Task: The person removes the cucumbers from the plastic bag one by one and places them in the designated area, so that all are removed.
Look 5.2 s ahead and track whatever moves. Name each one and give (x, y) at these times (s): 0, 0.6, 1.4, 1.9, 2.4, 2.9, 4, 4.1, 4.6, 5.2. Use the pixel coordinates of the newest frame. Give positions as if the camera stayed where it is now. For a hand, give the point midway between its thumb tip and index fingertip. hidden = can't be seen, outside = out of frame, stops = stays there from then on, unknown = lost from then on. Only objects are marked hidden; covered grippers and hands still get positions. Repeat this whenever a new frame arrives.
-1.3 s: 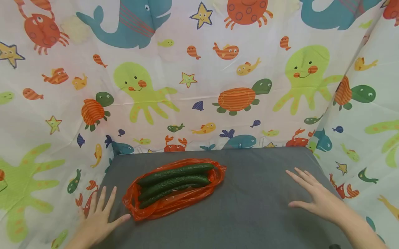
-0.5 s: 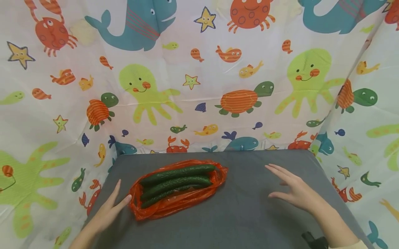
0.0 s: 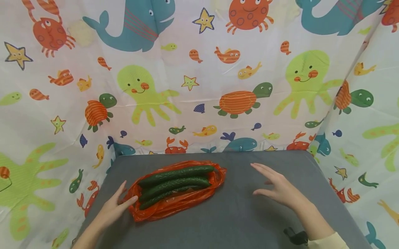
straight green cucumber: (178, 173) (178, 173) (178, 173) (178, 173) (178, 173) (177, 173) (178, 173) (180, 171) (188, 168) (201, 164)
left hand: (133, 186) (135, 189) (133, 194) stops
right hand: (253, 179) (235, 174) (212, 169) (203, 166) (195, 167) (192, 169) (200, 166) (202, 165) (211, 162) (223, 159)

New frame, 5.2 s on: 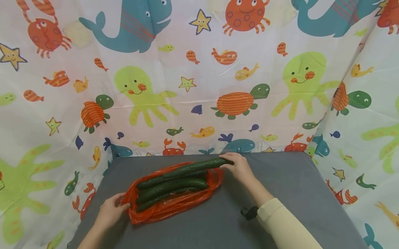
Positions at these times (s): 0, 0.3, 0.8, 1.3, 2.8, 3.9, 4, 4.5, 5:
straight green cucumber: (198, 166) (205, 165) (218, 162) (230, 161) (261, 163) stops
right hand: (221, 161) (227, 160) (239, 159) (250, 158) (278, 161) (278, 159) (277, 159) (274, 154) (268, 152)

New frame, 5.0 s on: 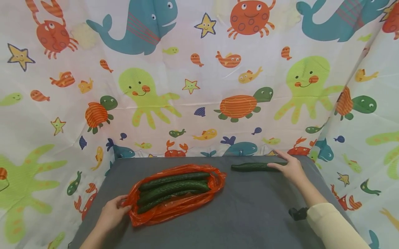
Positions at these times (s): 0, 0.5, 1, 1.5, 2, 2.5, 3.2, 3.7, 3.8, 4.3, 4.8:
right hand: (271, 156) (261, 156) (252, 158) (240, 161) (229, 162) (215, 164) (199, 172) (195, 174) (194, 175) (191, 182) (190, 183)

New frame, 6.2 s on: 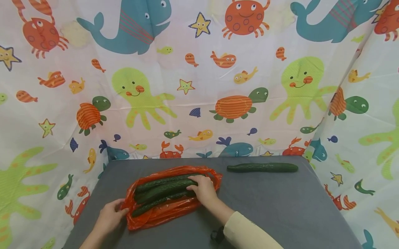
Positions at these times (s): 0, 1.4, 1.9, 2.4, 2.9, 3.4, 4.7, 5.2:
curved green cucumber: (171, 187) (189, 178) (198, 174) (211, 171) (226, 168) (241, 167) (262, 173) (263, 174)
right hand: (189, 181) (211, 173) (220, 170) (232, 168) (245, 166) (258, 167) (276, 173) (279, 168)

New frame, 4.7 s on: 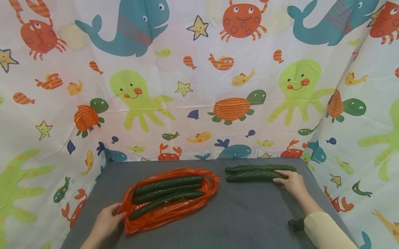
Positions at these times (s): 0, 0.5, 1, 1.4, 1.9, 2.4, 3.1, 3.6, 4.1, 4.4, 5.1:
right hand: (274, 175) (277, 170) (273, 166) (262, 163) (252, 161) (237, 162) (214, 165) (200, 169) (192, 174) (191, 176) (185, 179)

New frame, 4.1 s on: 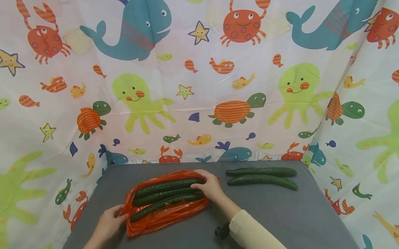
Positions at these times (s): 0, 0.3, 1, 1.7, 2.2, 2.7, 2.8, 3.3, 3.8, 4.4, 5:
slender dark green cucumber: (168, 185) (168, 185) (168, 186) (168, 187) (168, 185) (173, 184) (175, 183) (187, 179) (200, 177) (218, 177) (233, 177)
right hand: (193, 176) (192, 179) (186, 181) (187, 182) (190, 180) (197, 178) (199, 177) (210, 173) (222, 173) (239, 175) (253, 176)

